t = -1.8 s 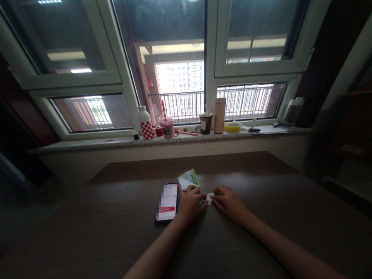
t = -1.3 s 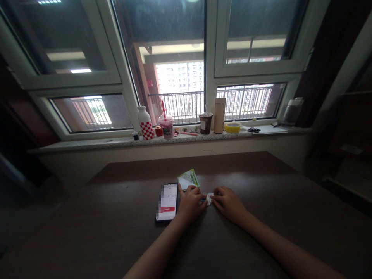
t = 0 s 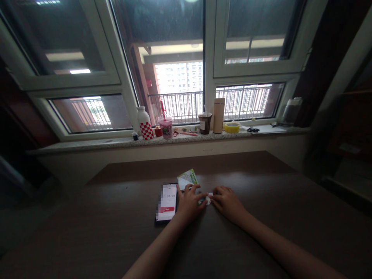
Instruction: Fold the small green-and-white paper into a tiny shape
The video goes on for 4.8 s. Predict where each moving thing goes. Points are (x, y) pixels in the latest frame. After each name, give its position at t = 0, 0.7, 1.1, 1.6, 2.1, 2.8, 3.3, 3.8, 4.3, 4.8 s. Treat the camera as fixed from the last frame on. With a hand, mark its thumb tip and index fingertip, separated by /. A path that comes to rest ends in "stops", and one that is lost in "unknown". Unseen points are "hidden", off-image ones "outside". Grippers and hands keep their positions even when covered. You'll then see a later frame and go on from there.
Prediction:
right hand: (212, 199)/(209, 199) (211, 198)/(211, 199) (211, 200)/(211, 197) (211, 202)/(211, 198) (213, 198)/(211, 199) (215, 200)/(213, 204) (216, 199)/(215, 201) (220, 192)/(220, 194) (217, 195)/(214, 196) (220, 193)/(218, 193)

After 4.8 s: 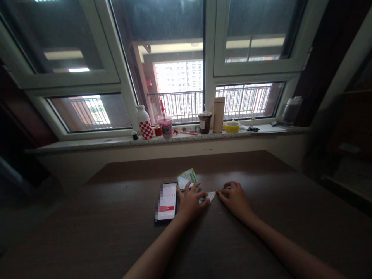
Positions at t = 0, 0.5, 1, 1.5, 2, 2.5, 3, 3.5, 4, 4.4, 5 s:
right hand: (219, 192)/(218, 192) (217, 192)/(218, 193) (215, 198)/(218, 193) (212, 201)/(217, 193) (215, 199)/(214, 201) (219, 192)/(218, 193) (219, 192)/(218, 192) (218, 192)/(219, 192) (215, 196)/(218, 192) (213, 201)/(218, 192) (217, 195)/(216, 193)

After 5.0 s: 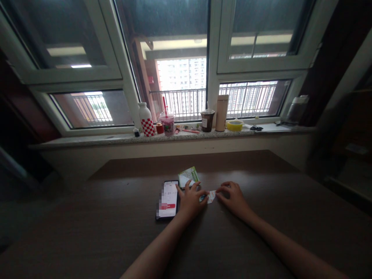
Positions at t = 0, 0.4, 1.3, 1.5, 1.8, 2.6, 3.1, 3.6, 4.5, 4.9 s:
right hand: (218, 194)/(217, 192) (218, 197)/(216, 198) (221, 190)/(219, 189) (220, 191)/(219, 190) (218, 191)/(220, 192) (213, 201)/(218, 191) (216, 198)/(215, 199) (220, 192)/(219, 192) stops

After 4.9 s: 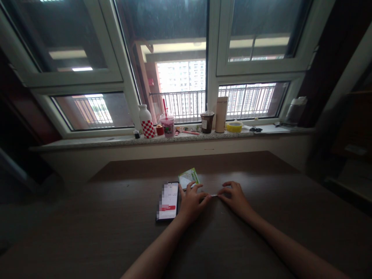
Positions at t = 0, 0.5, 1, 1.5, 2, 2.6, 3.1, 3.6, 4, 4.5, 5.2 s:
left hand: (209, 197)/(210, 197) (206, 194)/(204, 185) (205, 198)/(206, 186) (206, 197)/(206, 194) (208, 201)/(209, 195) stops
right hand: (220, 195)/(219, 195) (221, 195)/(220, 195) (221, 196)/(221, 196) (219, 198)/(214, 198) (217, 197)/(213, 193) (220, 198)/(211, 198) (214, 206)/(213, 201) (218, 200)/(215, 200) (217, 194)/(217, 196) (217, 196)/(212, 195) (216, 197)/(213, 197)

